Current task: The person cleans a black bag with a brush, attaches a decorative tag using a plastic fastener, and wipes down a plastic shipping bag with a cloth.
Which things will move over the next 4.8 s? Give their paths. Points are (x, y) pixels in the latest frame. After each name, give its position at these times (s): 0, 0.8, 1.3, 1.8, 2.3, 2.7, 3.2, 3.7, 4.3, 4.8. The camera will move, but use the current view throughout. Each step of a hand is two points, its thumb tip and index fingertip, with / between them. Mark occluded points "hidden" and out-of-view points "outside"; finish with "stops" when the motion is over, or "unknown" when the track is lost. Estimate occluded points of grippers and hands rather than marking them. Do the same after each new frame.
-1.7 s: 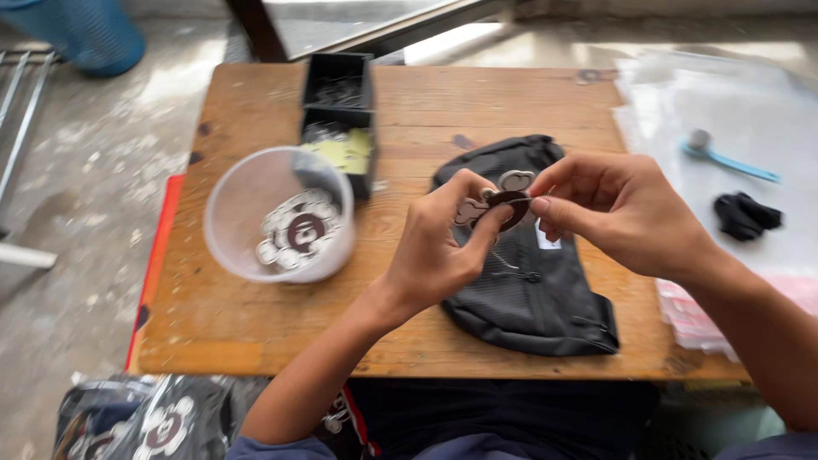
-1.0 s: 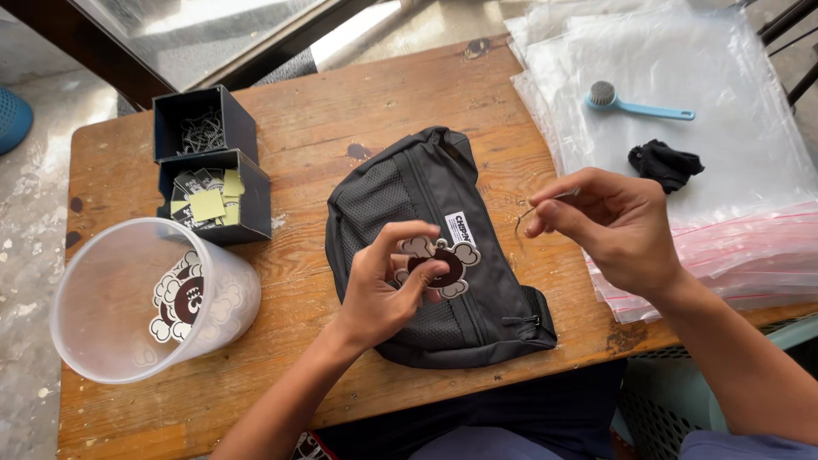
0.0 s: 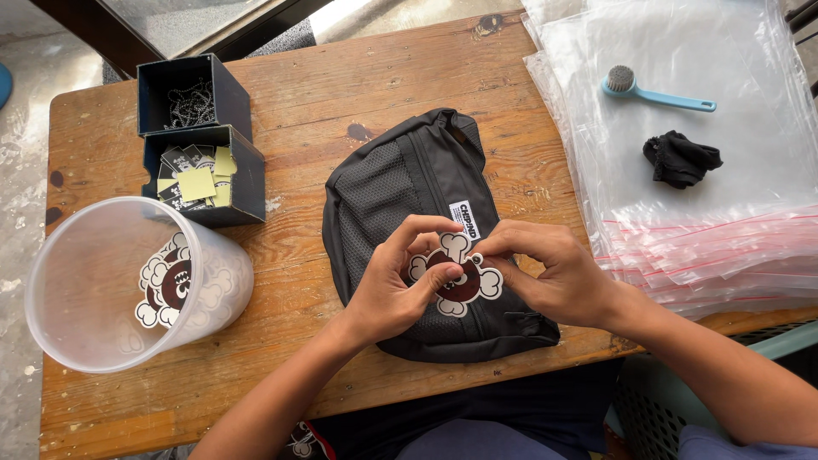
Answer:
skull and crossbones tag: (454, 273) (452, 273) (452, 296) (478, 316) (486, 325) (486, 310) (481, 307) (496, 295) (486, 297) (472, 294)
metal ball chain: (476, 258) (476, 264) (498, 272) (506, 307) (507, 305) (518, 296) (529, 286) (544, 281) (527, 270) (552, 292)
left hand: (458, 265)/(456, 224) (459, 265)/(461, 227) (461, 271)/(478, 248) (479, 290)/(509, 265) (495, 272)/(520, 254) (516, 306)/(524, 285) (505, 290)/(510, 288) (539, 291)/(541, 277) (525, 276)/(533, 277) (537, 301)/(545, 306)
right hand: (481, 260)/(466, 258) (479, 270)/(466, 255) (516, 250)/(512, 254) (520, 300)/(516, 295) (520, 293)/(516, 288) (522, 291)/(519, 286) (554, 270)/(544, 266) (551, 272)/(548, 263) (526, 320)/(533, 306) (557, 277)/(553, 279)

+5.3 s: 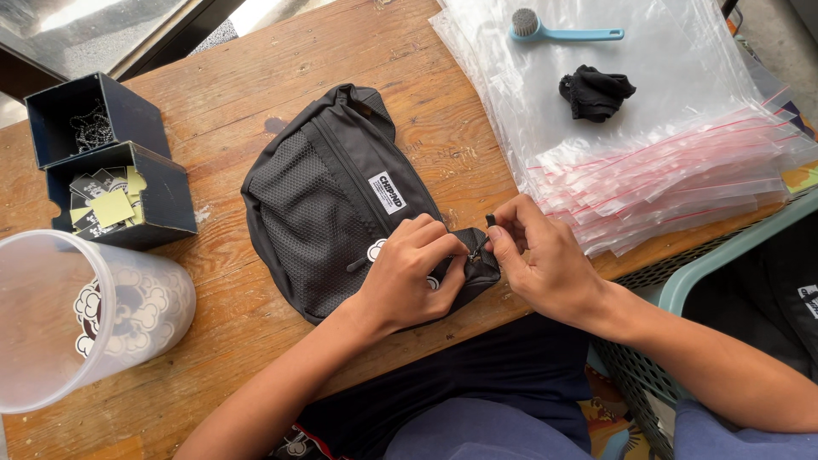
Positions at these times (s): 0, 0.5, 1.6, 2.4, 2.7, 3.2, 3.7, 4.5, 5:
skull and crossbones tag: (394, 258) (382, 255) (379, 254) (397, 262) (397, 262) (396, 262) (421, 280) (430, 274) (427, 269)
metal ball chain: (474, 253) (473, 252) hidden hidden hidden hidden (450, 254) (455, 264) (453, 263)
left hand: (460, 256)/(460, 262) (456, 257)/(455, 262) (461, 254)/(458, 258) (465, 252)/(465, 253) (463, 251)/(463, 253) (464, 250)/(464, 251) (433, 218)/(454, 212) (434, 266)/(426, 265) (458, 266)/(439, 266)
right hand: (496, 228)/(493, 230) (492, 229)/(490, 232) (488, 228)/(486, 229) (472, 239)/(465, 237) (477, 259)/(479, 257) (475, 261)/(486, 265) (486, 253)/(482, 258) (459, 264)/(449, 248) (446, 275)/(439, 247)

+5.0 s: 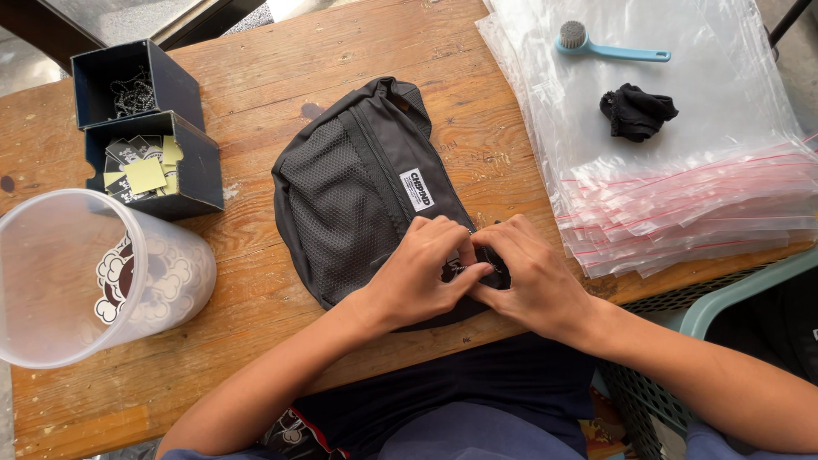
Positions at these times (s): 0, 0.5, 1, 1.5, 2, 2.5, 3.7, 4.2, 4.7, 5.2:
left hand: (484, 269)/(465, 267) (485, 256)/(464, 254) (473, 250)/(477, 246) (473, 251)/(480, 245) (470, 244)/(463, 233) (476, 245)/(474, 249) (469, 244)/(486, 248) (475, 245)/(477, 249) (464, 242)/(459, 253) (465, 239)/(465, 253)
right hand: (468, 277)/(466, 248) (487, 264)/(478, 248) (494, 240)/(489, 213) (481, 239)/(476, 230) (475, 246)/(468, 244) (480, 245)/(473, 250) (482, 244)/(476, 247) (483, 246)/(483, 256) (489, 239)/(489, 245) (484, 249)/(489, 256)

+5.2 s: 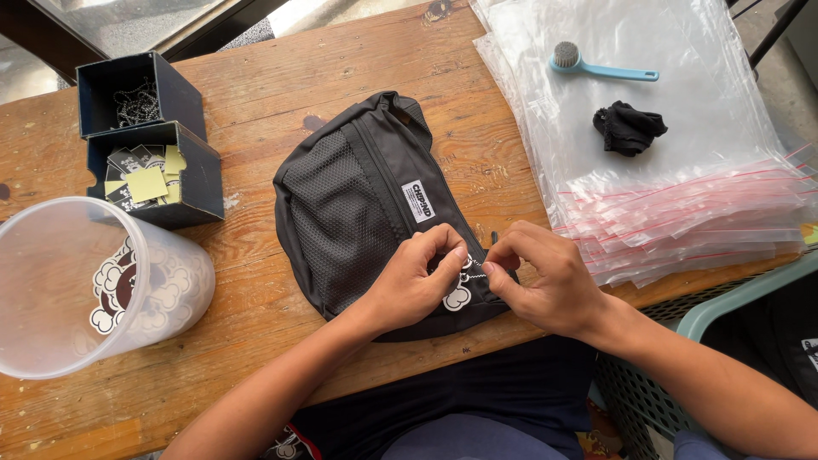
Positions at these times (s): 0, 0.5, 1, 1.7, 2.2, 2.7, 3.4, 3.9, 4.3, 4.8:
skull and crossbones tag: (449, 277) (444, 272) (442, 272) (443, 275) (450, 277) (449, 277) (451, 277) (453, 281) (456, 284) (434, 285)
left hand: (466, 251)/(466, 264) (476, 255)/(478, 258) (471, 257)/(469, 262) (467, 262)/(464, 266) (468, 259)/(464, 266) (465, 256)/(467, 261) (466, 256)/(464, 261) (465, 258)/(466, 258) (469, 268)/(471, 262) (437, 309)/(448, 265)
right hand: (485, 260)/(489, 267) (486, 249)/(481, 264) (479, 255)/(475, 255) (479, 257)/(480, 264) (475, 259)/(475, 265) (476, 260)/(476, 264) (483, 256)/(487, 261) (484, 263)/(487, 265) (485, 273)/(490, 272) (478, 250)/(482, 248)

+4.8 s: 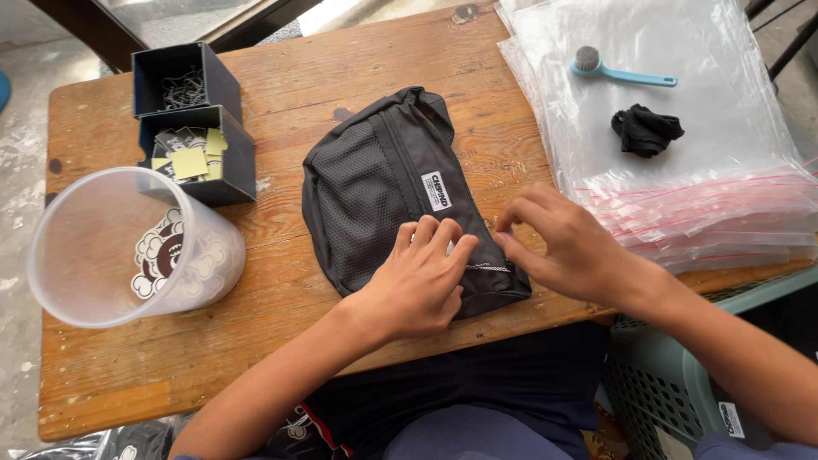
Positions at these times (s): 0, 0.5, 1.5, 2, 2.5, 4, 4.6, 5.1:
black waist bag: (403, 208) (403, 208) (677, 275) outside (786, 449) (759, 388) (759, 388) hidden
skull and crossbones tag: (452, 266) (430, 264) (580, 247) (764, 386) (723, 377) (707, 371) (707, 371) hidden
metal ball chain: (489, 268) (489, 268) (506, 279) hidden hidden hidden hidden hidden
light blue brush: (620, 73) (620, 73) (620, 73) (620, 73) (620, 73) (638, 59) (649, 90) (658, 119)
black cloth: (645, 130) (645, 130) (645, 130) (645, 130) (645, 130) (671, 74) (649, 111) (340, 210)
clear plastic zip bag: hidden hidden hidden hidden hidden (730, 105) (437, 151) (378, 179)
left hand: (453, 292)/(466, 250) (456, 357)/(448, 300) (551, 241)/(555, 210) (788, 380)/(800, 357) outside/(816, 368) (609, 132)/(618, 132) (406, 266)/(409, 270) (322, 232)/(334, 195)
right hand: (496, 234)/(500, 232) (388, 130)/(372, 83) outside outside (806, 435)/outside (651, 89)/(677, 95) (634, 133)/(661, 111) (356, 215)/(343, 171)

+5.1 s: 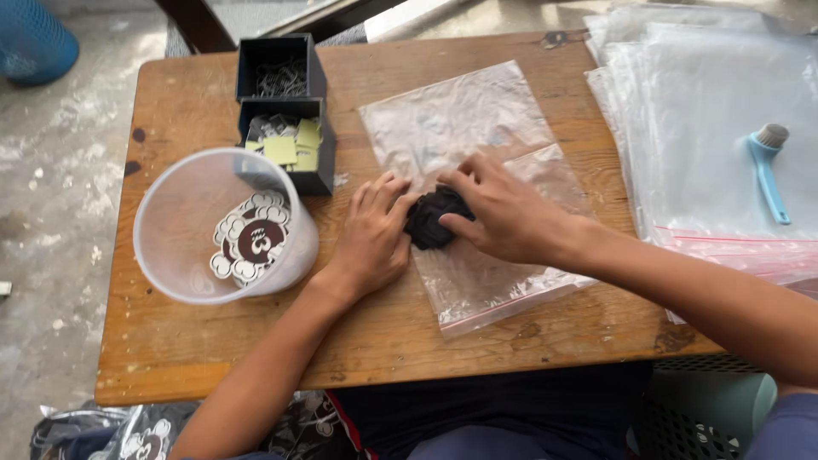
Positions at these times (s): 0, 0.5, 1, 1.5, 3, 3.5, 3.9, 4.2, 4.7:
black cloth: (436, 217) (444, 346) (427, 237) (418, 108) (490, 160) (556, 151) (442, 274) (450, 330) (590, 235)
clear plastic zip bag: (476, 192) (501, 211) stops
left hand: (403, 235)/(421, 201) (410, 245)/(436, 204) (449, 316)/(413, 198) (447, 285)/(422, 207) (458, 290)/(445, 249) (453, 299)/(443, 256) (436, 271)/(450, 247) (440, 280)/(450, 250) (461, 319)/(454, 251)
right hand: (447, 224)/(440, 179) (455, 339)/(436, 335) (443, 248)/(425, 238) (425, 115)/(413, 101) (499, 177)/(499, 170) (564, 168)/(565, 158) (455, 296)/(447, 282) (468, 338)/(459, 328) (600, 248)/(599, 238)

